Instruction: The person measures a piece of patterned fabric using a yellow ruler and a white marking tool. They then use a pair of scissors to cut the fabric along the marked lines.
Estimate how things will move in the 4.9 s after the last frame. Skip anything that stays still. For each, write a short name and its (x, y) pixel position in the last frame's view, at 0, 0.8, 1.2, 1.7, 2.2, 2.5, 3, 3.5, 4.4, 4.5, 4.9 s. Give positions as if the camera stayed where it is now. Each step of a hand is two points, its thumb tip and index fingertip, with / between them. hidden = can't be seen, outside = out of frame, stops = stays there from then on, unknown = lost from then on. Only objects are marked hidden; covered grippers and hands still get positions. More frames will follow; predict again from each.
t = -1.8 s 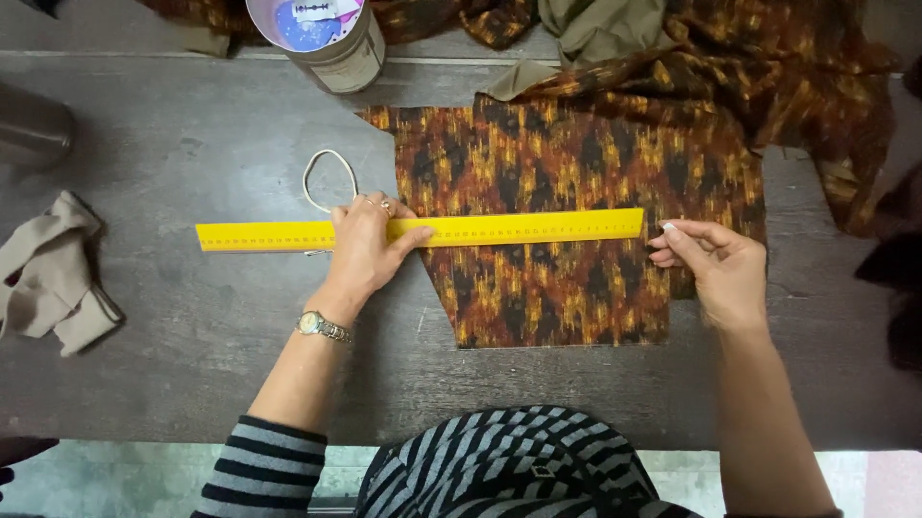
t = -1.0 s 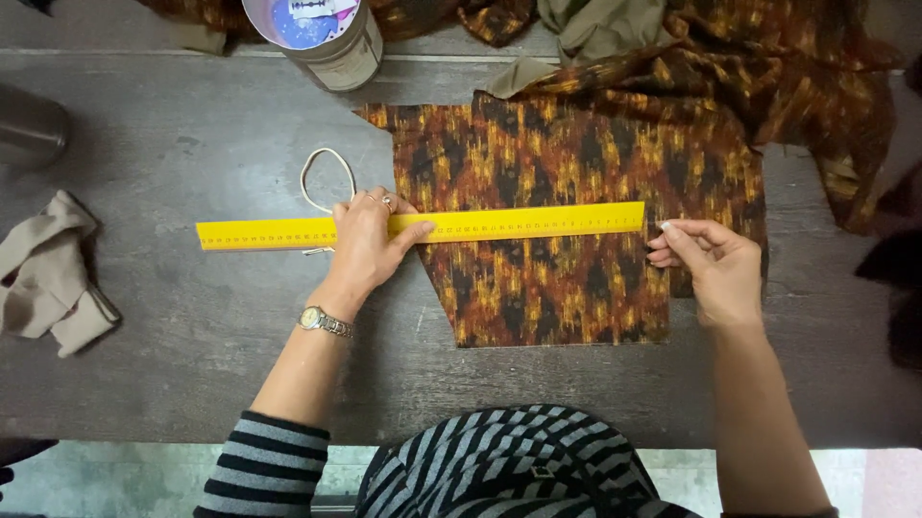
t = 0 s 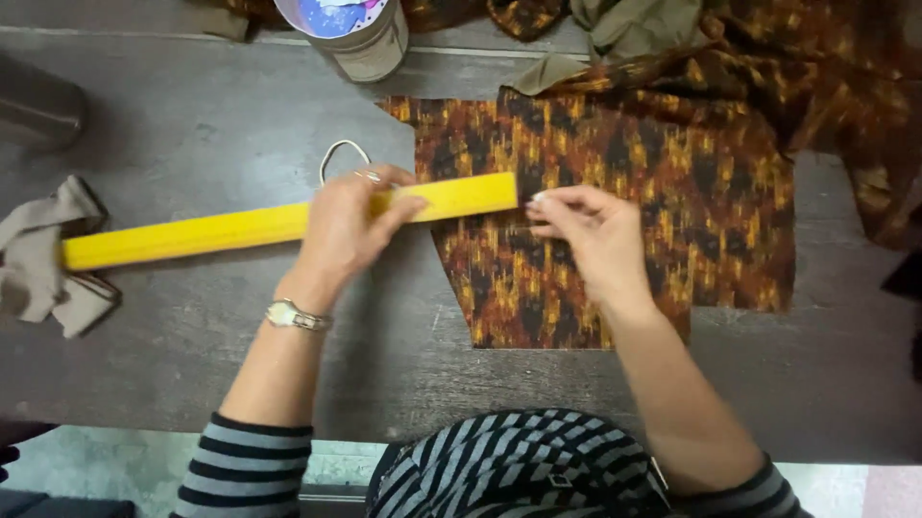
yellow ruler: (292, 223) (251, 219) (237, 231) (241, 229) (243, 230) (244, 229) (244, 231) (261, 318) (264, 336) stops
small white tailor's chalk: (539, 197) (542, 195) (495, 222) (486, 224) (485, 225) (485, 226) (493, 228) (530, 263) (505, 327) (501, 330) (493, 335)
left hand: (421, 206)/(415, 184) (401, 209)/(396, 199) (393, 221)/(389, 213) (392, 223)/(388, 214) (393, 223)/(387, 214) (393, 221)/(387, 212) (390, 224)/(387, 214) (415, 307)/(408, 298) (397, 326)/(394, 322) stops
right hand: (543, 207)/(544, 194) (547, 198)/(548, 199) (503, 228)/(502, 228) (494, 228)/(492, 232) (494, 231)/(491, 234) (493, 230)/(490, 235) (500, 231)/(499, 235) (541, 271)/(539, 266) (505, 337)/(506, 318) (502, 338)/(501, 324) (495, 342)/(499, 334)

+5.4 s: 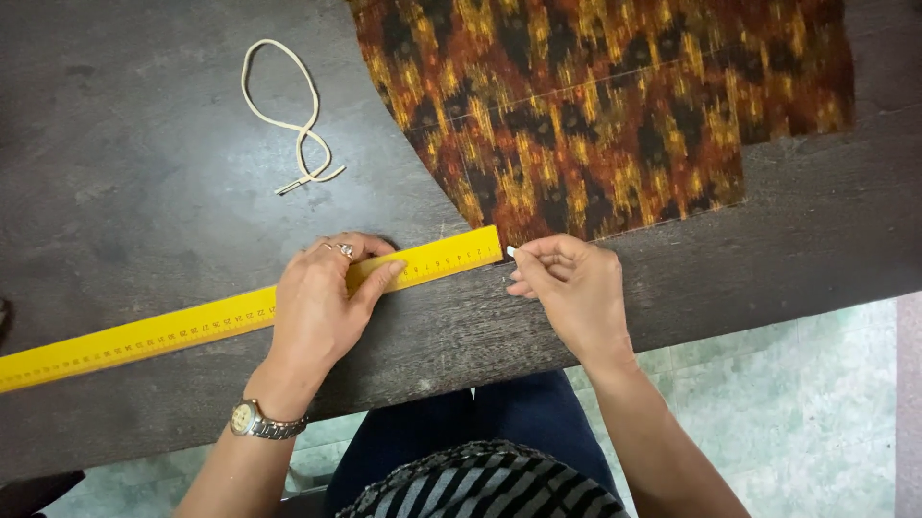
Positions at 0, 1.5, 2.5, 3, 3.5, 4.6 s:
yellow ruler: (242, 312) (243, 320) (241, 319) (235, 322) (233, 323) (274, 305)
small white tailor's chalk: (511, 250) (510, 254) (509, 258) (506, 255) (518, 278) (548, 252)
left hand: (394, 266)/(390, 265) (395, 268)/(391, 267) (395, 269)/(391, 268) (396, 268)/(390, 266) (390, 267)/(382, 260) (428, 256)/(426, 250)
right hand: (518, 259)/(516, 257) (519, 262)/(516, 264) (516, 268)/(513, 268) (515, 266)/(510, 269) (530, 288)/(524, 288) (555, 260)/(556, 260)

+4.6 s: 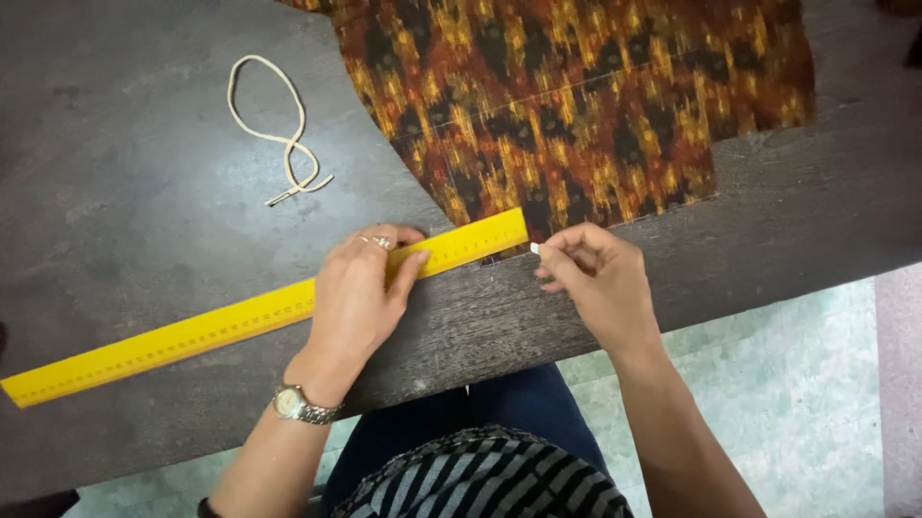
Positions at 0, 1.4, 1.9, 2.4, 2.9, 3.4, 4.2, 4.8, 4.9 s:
yellow ruler: (269, 309) (334, 281) (338, 283) (333, 289) (322, 295) (317, 296) (323, 304) stops
small white tailor's chalk: (534, 248) (617, 227) (623, 228) (614, 228) (595, 229) (592, 229) (613, 231) (592, 225) (591, 224)
right hand: (541, 255)/(542, 255) (619, 231)/(623, 218) (631, 230)/(635, 214) (619, 230)/(623, 229) (600, 242)/(603, 237) (600, 238)/(600, 240) (618, 236)/(620, 242) (595, 229)/(601, 243) (594, 230)/(596, 241)

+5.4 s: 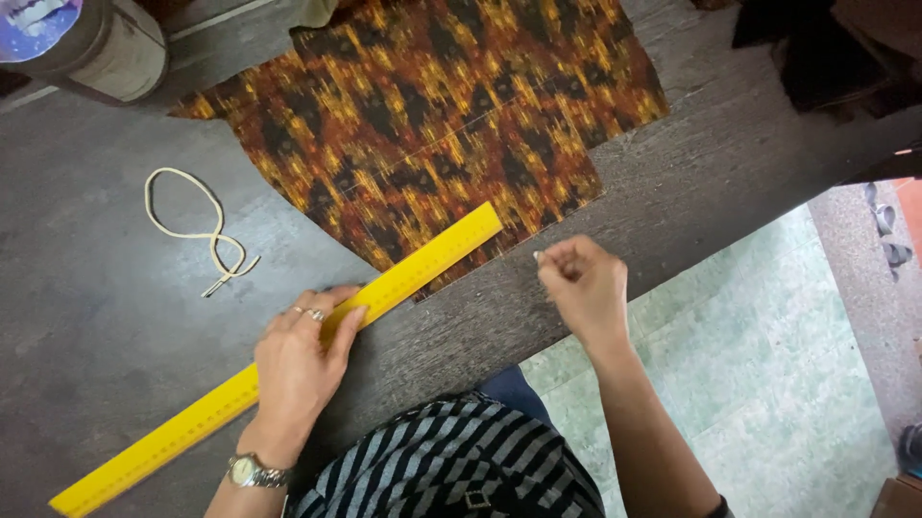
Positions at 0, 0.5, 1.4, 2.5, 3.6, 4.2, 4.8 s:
yellow ruler: (282, 366) (337, 324) (349, 320) (353, 318) (365, 310) stops
small white tailor's chalk: (537, 255) (562, 232) (560, 230) (560, 230) (574, 208) stops
left hand: (360, 312)/(355, 296) (412, 282)/(419, 261) (417, 282)/(425, 260) (422, 278)/(430, 258) (378, 319)/(375, 290) (368, 327)/(366, 309) (368, 325)/(367, 308)
right hand: (542, 260)/(544, 265) (567, 239)/(567, 236) (568, 234)/(571, 236) (568, 232)/(568, 235) (581, 209)/(581, 211) stops

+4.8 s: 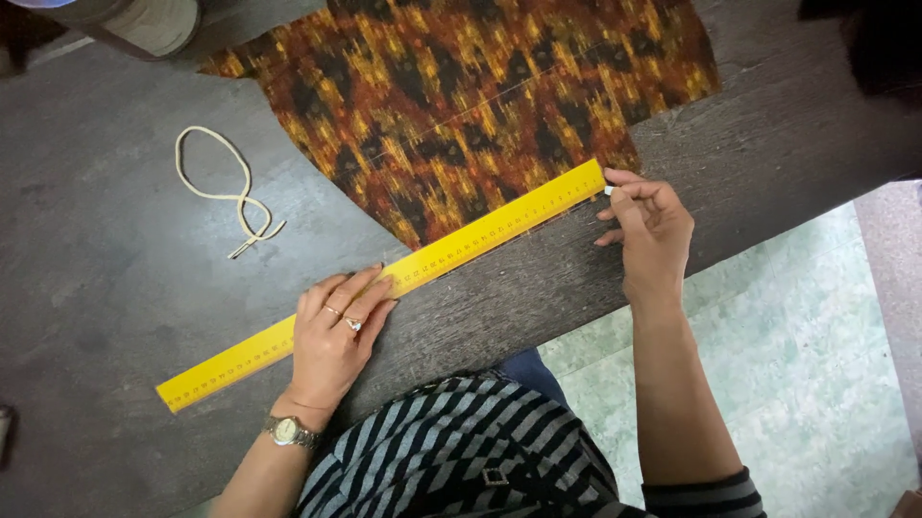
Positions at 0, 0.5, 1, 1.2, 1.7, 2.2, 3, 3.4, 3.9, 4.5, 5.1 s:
yellow ruler: (385, 285) (378, 288) (400, 277) (400, 276) (399, 277) (404, 271) (449, 233) (446, 237) (430, 240) (427, 285) (428, 284)
small white tailor's chalk: (608, 190) (609, 191) (607, 191) (609, 190) (613, 185) (617, 179) (611, 181) (609, 182) (638, 198) (642, 176) (640, 177)
left hand: (389, 298)/(390, 281) (534, 236)/(547, 225) (550, 221)/(578, 197) (551, 222)/(578, 200) (558, 216)/(574, 204) (524, 231)/(515, 211) (598, 168)/(584, 101) (598, 173)/(589, 105) (606, 166)/(584, 109) (549, 219)/(558, 194) (548, 218)/(559, 196)
right hand: (616, 190)/(617, 195) (619, 195)/(619, 196) (616, 195)/(614, 199) (617, 194)/(615, 199) (623, 208)/(625, 218) (623, 186)/(621, 189) (619, 188)/(617, 191) (615, 189)/(613, 192) (645, 202)/(645, 204) (648, 182)/(646, 184) (646, 182)/(644, 187)

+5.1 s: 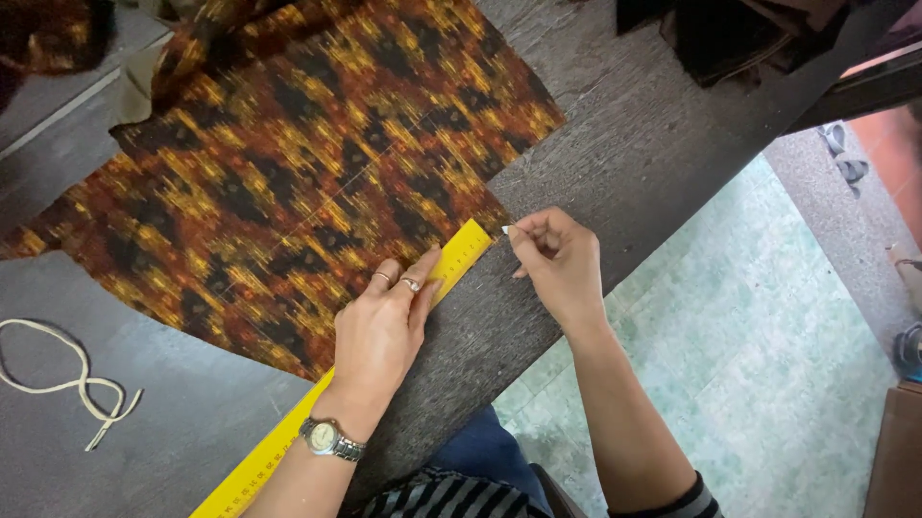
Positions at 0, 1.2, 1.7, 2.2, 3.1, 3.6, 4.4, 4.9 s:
yellow ruler: (323, 400) (317, 407) (311, 412) (242, 440) outside (24, 475) outside outside
small white tailor's chalk: (506, 229) (488, 236) (485, 234) (525, 223) (167, 368) (121, 446) stops
left hand: (435, 287)/(441, 261) (434, 286)/(438, 264) (434, 286)/(437, 269) (358, 298)/(361, 283) outside outside outside outside
right hand: (512, 233)/(513, 237) (501, 242)/(500, 248) (497, 240)/(496, 243) (533, 228)/(534, 224) (175, 359)/(196, 365) (114, 437)/(138, 440) (210, 274)/(269, 289) (28, 417)/(46, 407)

